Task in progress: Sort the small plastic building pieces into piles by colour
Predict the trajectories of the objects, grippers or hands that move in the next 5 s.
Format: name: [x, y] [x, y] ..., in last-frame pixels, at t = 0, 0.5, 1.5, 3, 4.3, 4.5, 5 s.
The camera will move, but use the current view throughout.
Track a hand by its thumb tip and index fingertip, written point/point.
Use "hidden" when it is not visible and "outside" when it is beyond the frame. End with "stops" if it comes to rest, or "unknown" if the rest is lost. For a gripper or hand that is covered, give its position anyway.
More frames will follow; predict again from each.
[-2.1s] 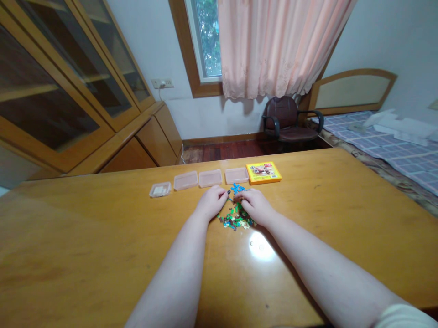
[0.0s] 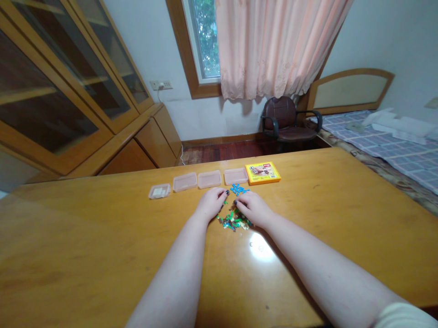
right hand: [236, 202]/[236, 209] [235, 204]/[235, 209] [235, 204]/[235, 209] [234, 206]/[233, 209] [247, 190]/[245, 197] [242, 193]/[239, 200] [239, 197]/[235, 203]

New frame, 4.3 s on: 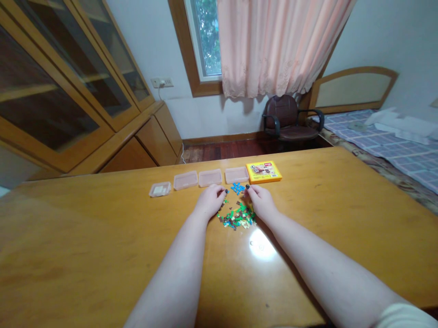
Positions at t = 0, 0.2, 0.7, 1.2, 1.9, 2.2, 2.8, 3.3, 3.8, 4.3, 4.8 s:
pile of small multicoloured plastic building pieces: [238, 217] [238, 217] [238, 217] [238, 217] [238, 217] [238, 217] [249, 218] [247, 217] stops
left hand: [226, 192]/[227, 194] [227, 193]/[228, 196] [228, 195]/[233, 194] [224, 193]/[229, 190] [218, 198]/[225, 197] [215, 196]/[217, 187] [253, 227]/[247, 201] [239, 206]/[240, 193] [212, 187]/[213, 192] [243, 204]/[244, 199] [237, 206]/[245, 194]
right hand: [248, 188]/[245, 196] [242, 192]/[240, 199] [239, 195]/[235, 201] [260, 179]/[254, 188] [256, 182]/[250, 190] [254, 182]/[249, 191] [252, 182]/[247, 190] [261, 179]/[257, 187] [255, 196]/[259, 202] [254, 198]/[254, 203] [255, 224]/[243, 198]

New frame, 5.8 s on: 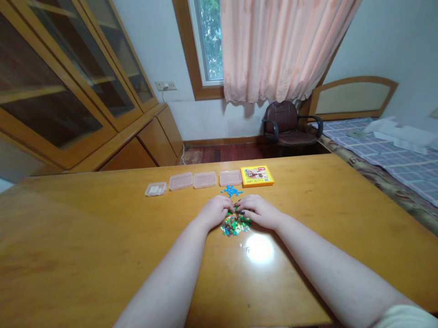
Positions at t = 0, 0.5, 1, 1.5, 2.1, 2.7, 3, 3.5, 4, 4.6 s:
left hand: [225, 210]/[235, 215] [225, 209]/[231, 215] [225, 206]/[233, 209] [225, 207]/[234, 206] [222, 207]/[230, 207] [224, 208]/[233, 208] [227, 206]/[233, 206] [227, 201]/[233, 202] [228, 197]/[232, 201] [229, 197]/[233, 201]
right hand: [242, 214]/[237, 215] [241, 216]/[236, 215] [244, 203]/[239, 198] [246, 204]/[241, 201] [240, 220]/[233, 213] [243, 208]/[236, 200] [244, 204]/[241, 204] [242, 208]/[237, 207] [235, 242]/[229, 234] [230, 239]/[225, 224]

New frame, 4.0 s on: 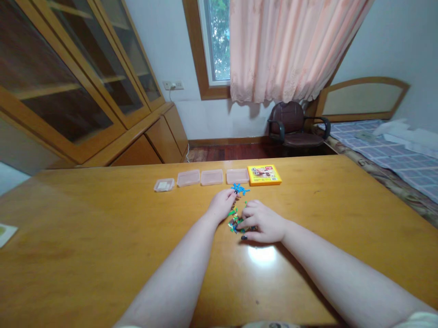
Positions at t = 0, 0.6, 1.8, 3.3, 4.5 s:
left hand: [236, 194]/[239, 199] [236, 194]/[239, 199] [231, 190]/[235, 195] [227, 186]/[232, 191] [228, 188]/[233, 192]
right hand: [243, 238]/[237, 230] [239, 235]/[233, 220] [242, 222]/[235, 216] [235, 235]/[227, 214] [240, 225]/[233, 215]

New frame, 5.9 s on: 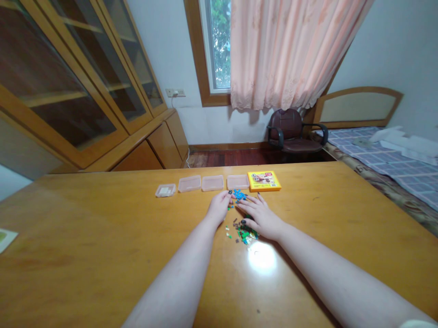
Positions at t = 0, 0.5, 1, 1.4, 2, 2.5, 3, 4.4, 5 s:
right hand: [242, 223]/[235, 208] [242, 225]/[234, 209] [243, 216]/[239, 205] [249, 209]/[252, 220] [254, 205]/[255, 218] [254, 202]/[256, 215] [250, 210]/[251, 221] [251, 216]/[257, 227] [249, 216]/[254, 225]

